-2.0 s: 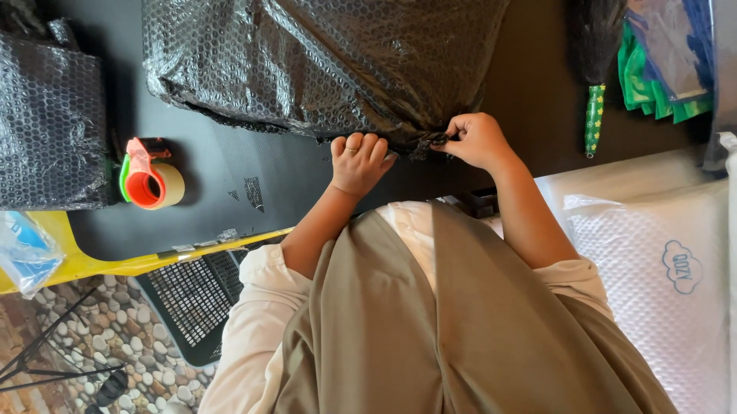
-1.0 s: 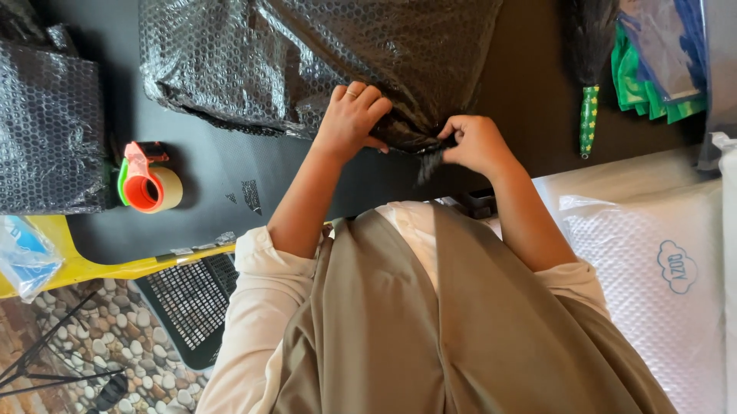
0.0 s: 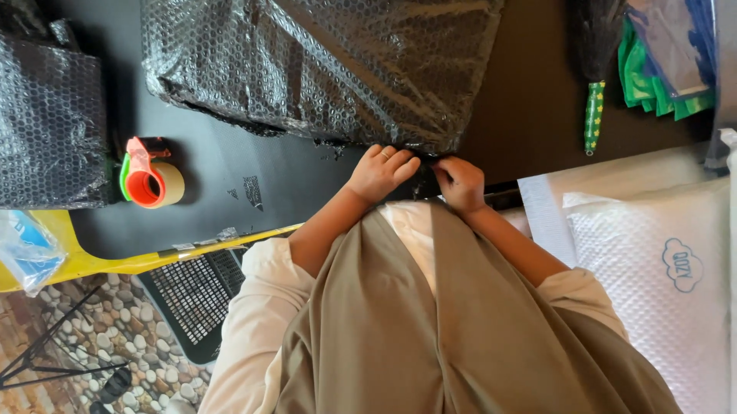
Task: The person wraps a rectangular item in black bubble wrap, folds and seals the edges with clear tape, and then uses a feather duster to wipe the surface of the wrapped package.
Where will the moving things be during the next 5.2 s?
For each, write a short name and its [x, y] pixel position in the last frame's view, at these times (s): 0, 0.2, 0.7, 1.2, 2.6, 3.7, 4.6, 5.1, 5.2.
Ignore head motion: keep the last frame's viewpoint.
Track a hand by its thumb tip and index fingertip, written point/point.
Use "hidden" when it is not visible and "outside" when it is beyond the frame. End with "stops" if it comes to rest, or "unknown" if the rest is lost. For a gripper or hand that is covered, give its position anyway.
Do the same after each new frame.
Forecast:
black bubble-wrapped package: [320, 48] [320, 46] [321, 46] [320, 48] [315, 22] [340, 13] [331, 17] [315, 12] [315, 4]
left hand: [412, 163]/[417, 160] [407, 164]/[410, 162] [412, 162]/[416, 161] [409, 157]/[411, 159] [303, 105]/[340, 131] [231, 73]/[169, 49] [351, 122]/[355, 107] [345, 101]/[340, 86] [358, 109]/[355, 95]
right hand: [434, 165]/[434, 166] [428, 169]/[426, 172] [425, 168]/[426, 165] [422, 168]/[420, 161] [420, 120]/[434, 95] [330, 217]/[311, 177] [450, 129]/[452, 135] [411, 66]/[407, 71] [374, 33]/[370, 26]

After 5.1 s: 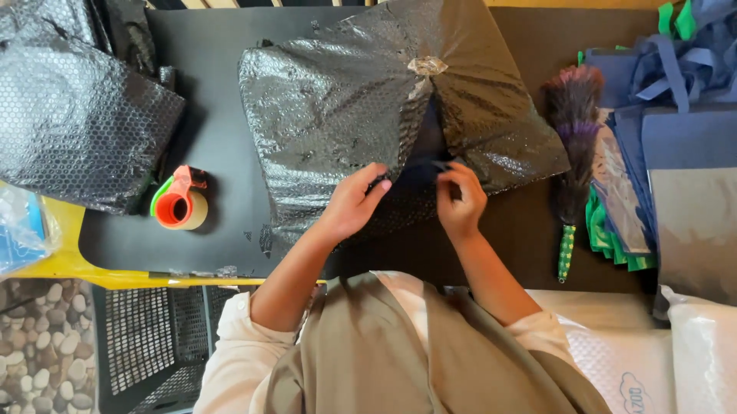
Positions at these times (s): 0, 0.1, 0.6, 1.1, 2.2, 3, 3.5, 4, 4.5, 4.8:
black bubble-wrapped package: [386, 121] [386, 115] [388, 107] [390, 103] [382, 131] [379, 139] [381, 138] [382, 136] stops
left hand: [388, 184]/[387, 172] [396, 192]/[395, 181] [374, 170]/[375, 175] [390, 195]/[414, 173] [379, 239]/[375, 223] [390, 212]/[408, 209] [374, 230]/[378, 211] [360, 251]/[369, 232] [363, 218]/[366, 214] [362, 207]/[364, 206]
right hand: [443, 173]/[440, 176] [421, 144]/[420, 139] [421, 119]/[413, 121] [444, 114]/[449, 104] [423, 226]/[421, 219] [412, 223]/[416, 223] [413, 234]/[413, 222] [392, 245]/[390, 209] [397, 237]/[392, 213] [407, 232]/[400, 219]

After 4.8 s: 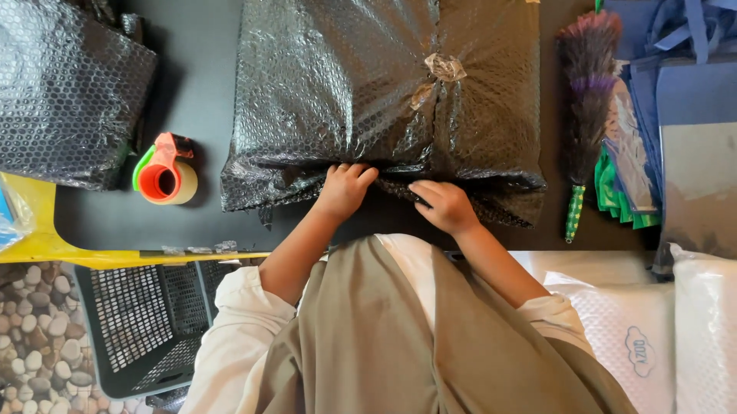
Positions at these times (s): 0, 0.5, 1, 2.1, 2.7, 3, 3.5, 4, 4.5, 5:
black bubble-wrapped package: [386, 92] [386, 89] [385, 91] [343, 100] [338, 96] [344, 100] [382, 96] [386, 94] [392, 83] [393, 82]
strip of clear tape: [173, 250] [173, 250] [173, 250] [173, 250] [167, 256] [152, 286] [150, 307] [323, 236] [376, 115] [377, 113]
left hand: [369, 175]/[371, 174] [369, 181]/[371, 172] [379, 158]/[371, 158] [158, 261]/[146, 242] [165, 261]/[167, 259] [162, 295]/[161, 291] [143, 317]/[140, 327] [317, 230]/[306, 220] [373, 168]/[374, 147] [376, 163]/[377, 141]
right hand: [417, 200]/[410, 186] [435, 177]/[433, 177] [438, 164]/[443, 166] [383, 176]/[386, 156] [382, 178]/[385, 158] [382, 177]/[386, 157] [386, 184]/[384, 159] [412, 182]/[402, 161] [408, 179]/[404, 160] [393, 182]/[390, 175]

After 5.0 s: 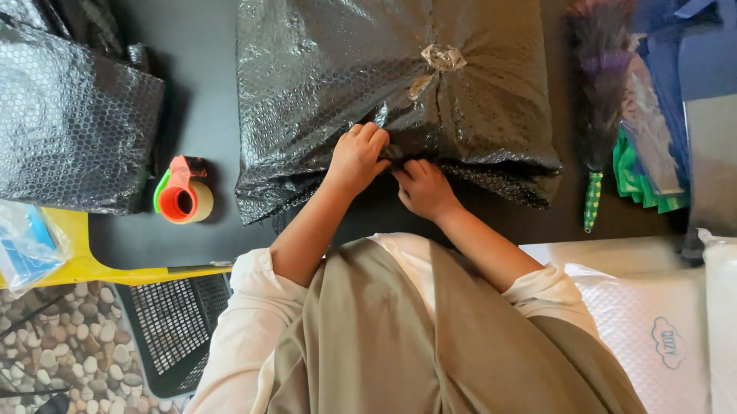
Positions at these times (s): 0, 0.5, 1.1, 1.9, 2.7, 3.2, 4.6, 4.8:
black bubble-wrapped package: [394, 83] [388, 87] [376, 92] [387, 86] [378, 87] [381, 84] [330, 129] [328, 132]
strip of clear tape: [220, 263] [220, 263] [220, 263] [220, 263] [220, 263] [220, 263] [216, 299] [211, 317]
left hand: [384, 166]/[382, 144] [378, 162]/[366, 142] [231, 215]/[215, 209] [277, 193]/[270, 190] [282, 189]/[285, 185] [276, 174]/[261, 174] [224, 303]/[216, 298] [215, 312]/[205, 306]
right hand: [402, 184]/[398, 177] [395, 185]/[393, 164] [374, 180]/[373, 151] [305, 196]/[301, 194] [258, 183]/[264, 188] [267, 176]/[263, 153] stops

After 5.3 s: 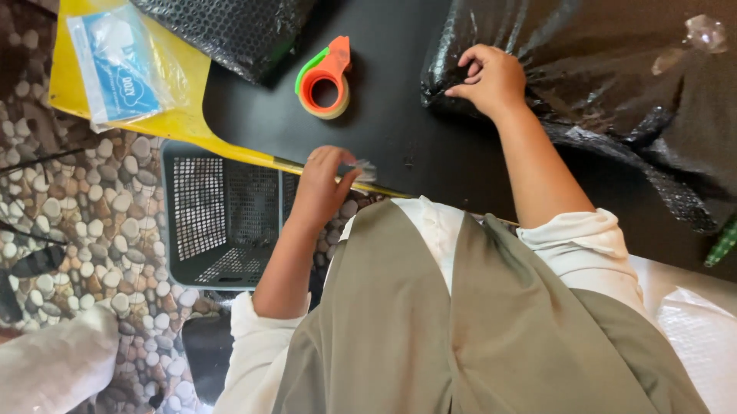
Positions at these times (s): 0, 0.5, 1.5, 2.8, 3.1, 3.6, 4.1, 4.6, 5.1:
black bubble-wrapped package: [593, 69] [633, 40] [648, 29] [615, 41] [642, 38] [640, 39] [671, 43] [633, 32] [576, 56]
strip of clear tape: [363, 170] [442, 90] [448, 81] hidden hidden hidden hidden hidden hidden
left hand: [359, 169]/[351, 164] [439, 106]/[434, 77] [440, 111]/[439, 64] [611, 195]/[623, 196] [619, 203]/[628, 208] [651, 190]/[669, 191] [697, 200]/[706, 199] [640, 195]/[666, 181] [523, 188]/[526, 179]
right hand: [448, 94]/[462, 69] [450, 94]/[462, 65] [449, 90]/[448, 74] [666, 205]/[684, 196] [650, 226]/[665, 188] [645, 196]/[654, 186] [678, 188]/[693, 190] [652, 185]/[692, 191] [608, 199]/[636, 205]

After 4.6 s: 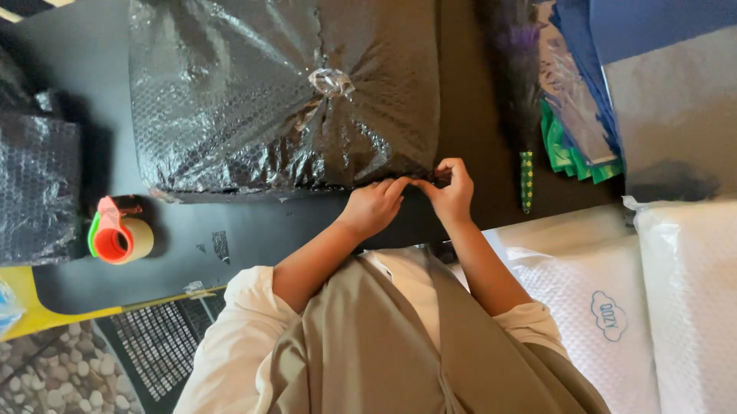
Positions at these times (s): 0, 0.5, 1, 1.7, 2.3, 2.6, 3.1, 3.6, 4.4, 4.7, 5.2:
black bubble-wrapped package: [286, 90] [296, 109] [329, 120] [347, 128] [344, 139] [339, 145] [303, 141] [271, 112] [272, 115] [271, 116] [275, 109]
strip of clear tape: [193, 287] [193, 287] [189, 292] [201, 286] [194, 313] [204, 326] [229, 276] [379, 202] [369, 206] [369, 202] [381, 171]
left hand: [400, 196]/[407, 177] [301, 241]/[302, 231] [181, 289]/[175, 273] [192, 288]/[199, 283] [197, 329]/[198, 322] [201, 340]/[206, 340] [220, 287]/[222, 284] [372, 208]/[372, 205] [365, 188]/[366, 182] [361, 185]/[357, 169] [378, 212]/[380, 189]
right hand: [409, 181]/[439, 170] [397, 203]/[421, 197] [406, 197]/[425, 194] [413, 195]/[430, 195] [415, 193]/[429, 196] [408, 196]/[425, 197] [398, 201]/[421, 195] [383, 208]/[407, 203] [384, 215]/[409, 200] [378, 211]/[410, 199] [376, 203]/[412, 193]

